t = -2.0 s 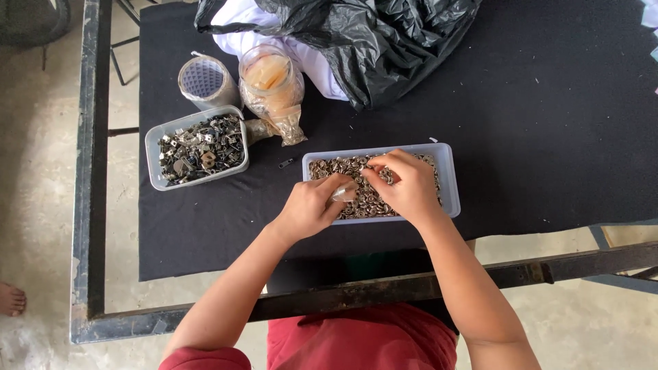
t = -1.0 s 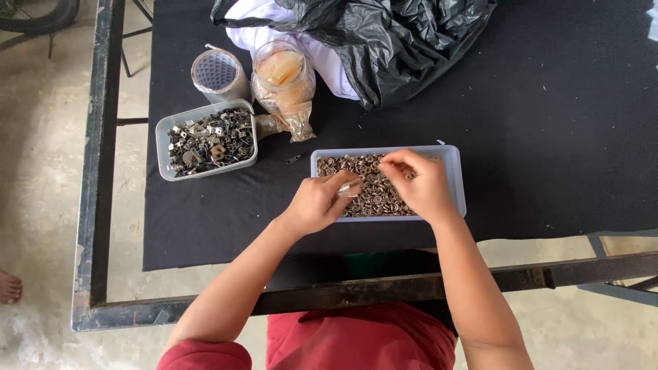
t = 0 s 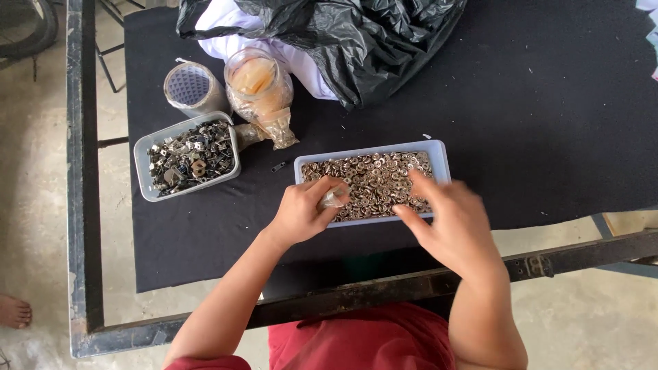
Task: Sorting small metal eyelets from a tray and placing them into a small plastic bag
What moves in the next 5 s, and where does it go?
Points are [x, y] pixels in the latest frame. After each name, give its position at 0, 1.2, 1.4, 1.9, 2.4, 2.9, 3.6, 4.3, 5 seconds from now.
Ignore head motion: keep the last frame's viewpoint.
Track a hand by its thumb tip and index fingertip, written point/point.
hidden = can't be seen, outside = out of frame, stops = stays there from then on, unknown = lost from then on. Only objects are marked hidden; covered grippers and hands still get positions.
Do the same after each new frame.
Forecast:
small clear plastic bag: [332, 198] [447, 176] [438, 180] [435, 177] [364, 177] [391, 166] [380, 179] [431, 163] [405, 172]
left hand: [342, 200]/[342, 190] [423, 208]/[420, 186] [415, 204]/[412, 190] [372, 189]/[374, 186] [338, 173]/[341, 172] [332, 180]/[335, 179] [367, 169]/[372, 165] [393, 200]/[400, 184] [384, 198]/[385, 189]
right hand: [398, 211]/[409, 176] [448, 186]/[450, 179] [436, 190]/[440, 182] [412, 186]/[425, 169] [358, 192]/[355, 189] [380, 179]/[378, 168] [365, 187]/[376, 161] [421, 164]/[428, 151] [395, 175]/[400, 160]

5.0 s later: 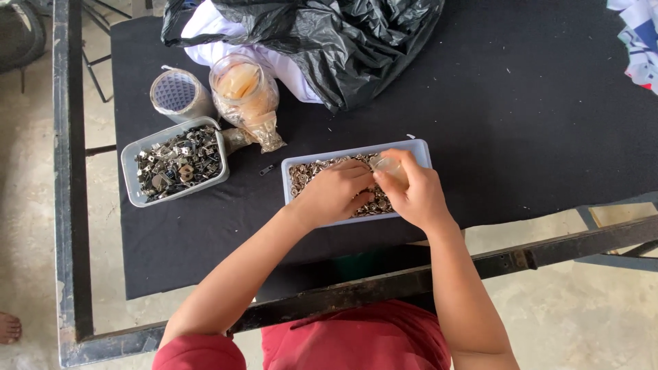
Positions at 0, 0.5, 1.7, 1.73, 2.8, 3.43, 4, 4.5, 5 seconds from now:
small clear plastic bag: [389, 170] [370, 184] [361, 181] [361, 182] [361, 187] [353, 181] [366, 171] [363, 166] [356, 178]
left hand: [370, 196]/[371, 187] [338, 188]/[342, 183] [332, 178]/[335, 175] [333, 178]/[335, 175] [332, 180]/[337, 175] [330, 180]/[332, 172] [330, 175]/[334, 176] [328, 175]/[331, 177] [340, 171]/[342, 164]
right hand: [379, 173]/[384, 158] [362, 186]/[357, 168] [361, 183]/[354, 171] [360, 183]/[354, 171] [357, 191]/[348, 177] [340, 190]/[337, 173] [351, 177]/[348, 167] [350, 186]/[352, 151] [346, 187]/[341, 160]

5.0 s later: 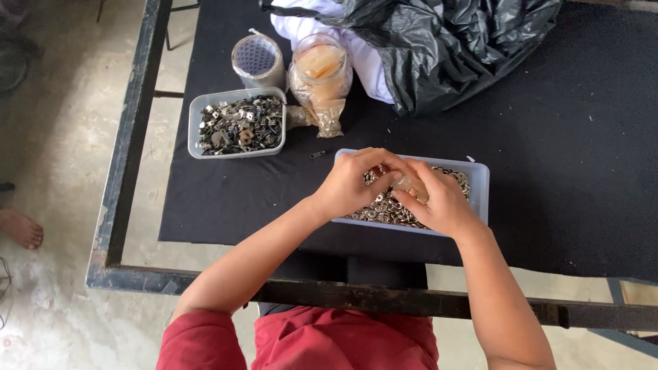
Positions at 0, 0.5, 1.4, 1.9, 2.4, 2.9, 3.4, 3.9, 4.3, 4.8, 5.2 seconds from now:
small clear plastic bag: [409, 186] [413, 183] [419, 185] [431, 176] [406, 185] [432, 174] [438, 178] [433, 190] [451, 178] stops
left hand: [399, 175]/[404, 169] [411, 169]/[418, 162] [407, 183]/[411, 173] [381, 195]/[381, 181] [387, 189]/[389, 180] [393, 189]/[394, 183] [395, 177]/[397, 177] [427, 184]/[433, 181] [400, 182]/[407, 170] [413, 195]/[415, 188] [418, 193]/[422, 186]
right hand: [395, 192]/[398, 165] [395, 192]/[407, 186] [394, 189]/[404, 171] [414, 175]/[419, 174] [393, 188]/[399, 177] [415, 178]/[419, 170] [425, 185]/[429, 172] [417, 196]/[426, 190] [438, 181]/[446, 173] [439, 181]/[442, 181] [437, 180]/[448, 189]

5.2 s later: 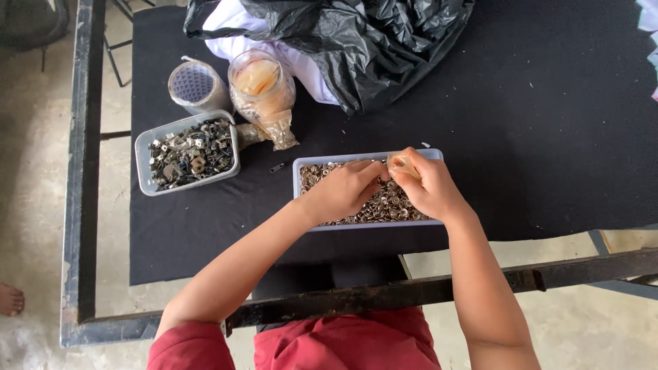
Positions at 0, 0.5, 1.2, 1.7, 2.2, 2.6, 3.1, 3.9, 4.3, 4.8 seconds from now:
small clear plastic bag: [402, 166] [388, 180] [426, 164] [423, 162] [409, 167] [405, 169] [405, 171] [371, 186] stops
left hand: [377, 188]/[380, 181] [376, 173]/[381, 168] [401, 198]/[412, 190] [413, 206]/[413, 199] [367, 192]/[372, 191] [348, 188]/[359, 180] [344, 181]/[356, 176] [354, 185]/[356, 179] [354, 178]/[360, 176] [337, 190]/[337, 184]
right hand: [392, 173]/[405, 179] [374, 189]/[389, 185] [424, 156]/[412, 164] [416, 152]/[411, 163] [398, 168]/[394, 174] [391, 170]/[393, 175] [393, 173]/[390, 172] [358, 192]/[360, 182] [359, 190]/[359, 184] [357, 198]/[371, 183]

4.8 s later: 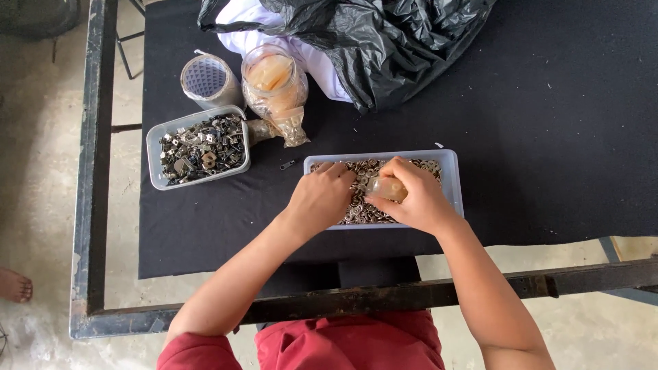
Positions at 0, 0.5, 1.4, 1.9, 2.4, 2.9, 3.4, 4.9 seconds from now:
small clear plastic bag: [386, 188] [382, 190] [383, 186] [381, 181] [377, 198] [385, 186] [385, 193] [383, 164]
left hand: [347, 189]/[347, 183] [346, 189]/[347, 183] [378, 185]/[379, 178] [368, 176]/[365, 167] [353, 193]/[358, 186] [359, 194]/[360, 186] [354, 188]/[360, 173] [358, 176]/[361, 161]
right hand: [369, 198]/[383, 183] [368, 203]/[375, 190] [369, 189]/[373, 179] [382, 185]/[383, 183] [367, 207]/[364, 190] [379, 183]/[381, 185] [373, 189]/[377, 191] [385, 184]/[398, 162]

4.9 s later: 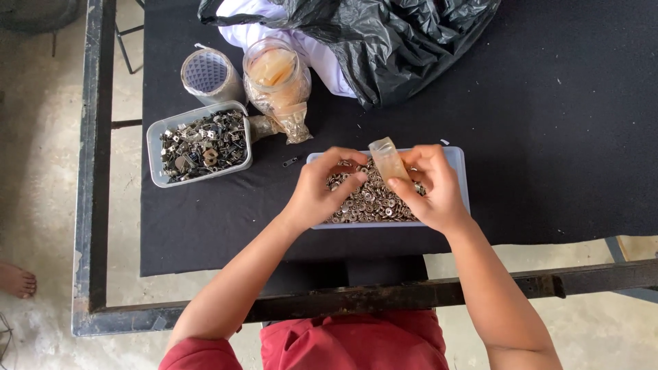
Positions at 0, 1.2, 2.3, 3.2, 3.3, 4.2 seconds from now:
small clear plastic bag: [389, 162] [315, 176] [334, 184] [340, 198] [340, 201] [335, 196]
left hand: [363, 175]/[367, 159] [315, 180]/[327, 172] [332, 185]/[339, 174] [351, 207]/[345, 189] [353, 209]/[349, 191] [336, 202]/[346, 187]
right hand: [390, 182]/[404, 160] [318, 207]/[328, 185] [395, 182]/[384, 177] [365, 195]/[358, 189] [361, 196]/[357, 192] [350, 208]/[358, 200]

